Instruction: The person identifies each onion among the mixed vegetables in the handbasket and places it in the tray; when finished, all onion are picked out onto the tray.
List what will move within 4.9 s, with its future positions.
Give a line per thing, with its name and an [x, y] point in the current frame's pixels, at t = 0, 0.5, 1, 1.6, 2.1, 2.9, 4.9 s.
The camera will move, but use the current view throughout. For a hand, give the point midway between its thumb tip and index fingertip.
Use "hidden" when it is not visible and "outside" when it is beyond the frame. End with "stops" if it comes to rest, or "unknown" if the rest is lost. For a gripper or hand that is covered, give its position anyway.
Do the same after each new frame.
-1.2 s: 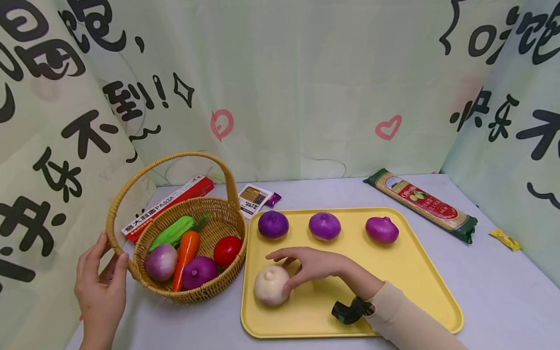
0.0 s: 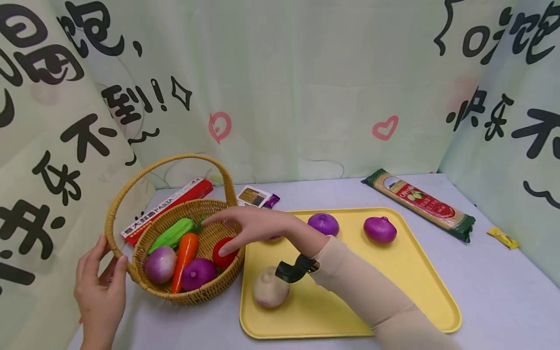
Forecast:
large light purple onion: [160, 264] [160, 264] [160, 264] [160, 264] [160, 264] [158, 268] [197, 216]
right hand: [220, 237] [182, 235] [162, 232] [154, 243] [156, 256] [160, 270] [201, 214]

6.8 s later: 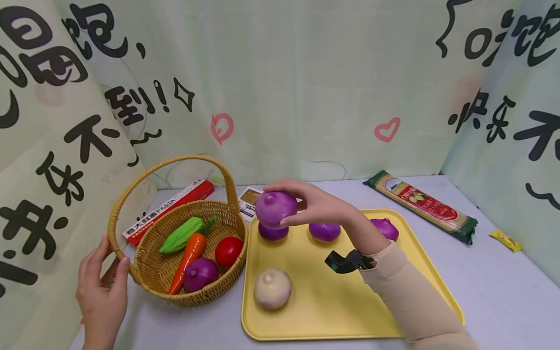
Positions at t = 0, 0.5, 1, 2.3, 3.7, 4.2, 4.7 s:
large light purple onion: [276, 209] [294, 217] [307, 234] [329, 272] [334, 286] stops
right hand: [279, 205] [299, 215] [311, 231] [333, 268] [339, 273] [342, 265] [346, 250]

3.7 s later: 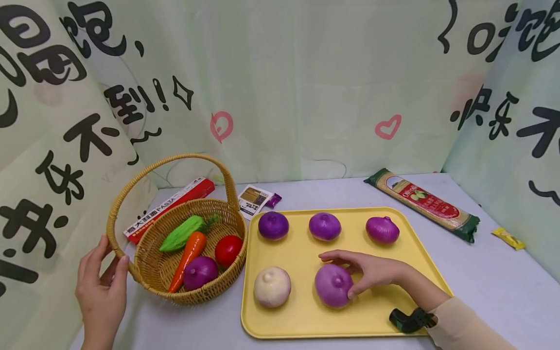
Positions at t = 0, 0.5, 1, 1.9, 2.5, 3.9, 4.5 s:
right hand: [339, 271] [342, 264] [346, 248] [339, 227] [327, 219] [266, 229] [237, 234]

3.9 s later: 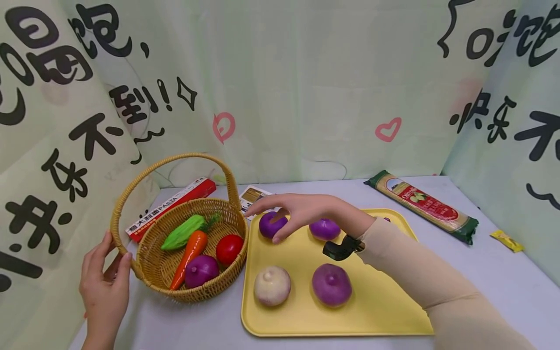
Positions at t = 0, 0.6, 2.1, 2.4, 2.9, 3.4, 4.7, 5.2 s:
right hand: [267, 227] [238, 233] [212, 245] [213, 245] [213, 255] [206, 264] [203, 278] [200, 274]

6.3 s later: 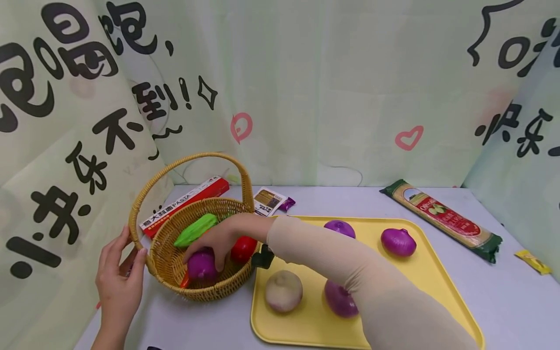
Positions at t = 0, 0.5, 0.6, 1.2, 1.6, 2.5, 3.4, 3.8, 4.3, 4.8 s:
large dark magenta onion: [203, 265] [210, 248] [214, 246] [239, 236] [276, 218] [337, 215] [386, 230] [397, 239] [407, 258] [411, 272]
right hand: [211, 265] [217, 248] [219, 246] [246, 234] [282, 217] [342, 211] [394, 226] [405, 236] [415, 252] [417, 264]

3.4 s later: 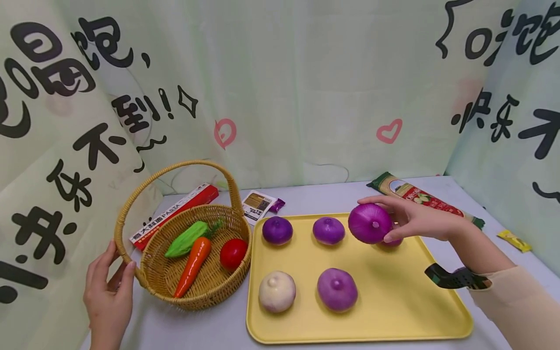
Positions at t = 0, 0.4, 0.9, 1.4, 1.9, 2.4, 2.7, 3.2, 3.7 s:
large dark magenta onion: [370, 223] [381, 231] [393, 248] [398, 261] [403, 275] [407, 281] [411, 285] stops
right hand: [377, 218] [389, 227] [399, 241] [402, 254] [407, 266] [410, 271] stops

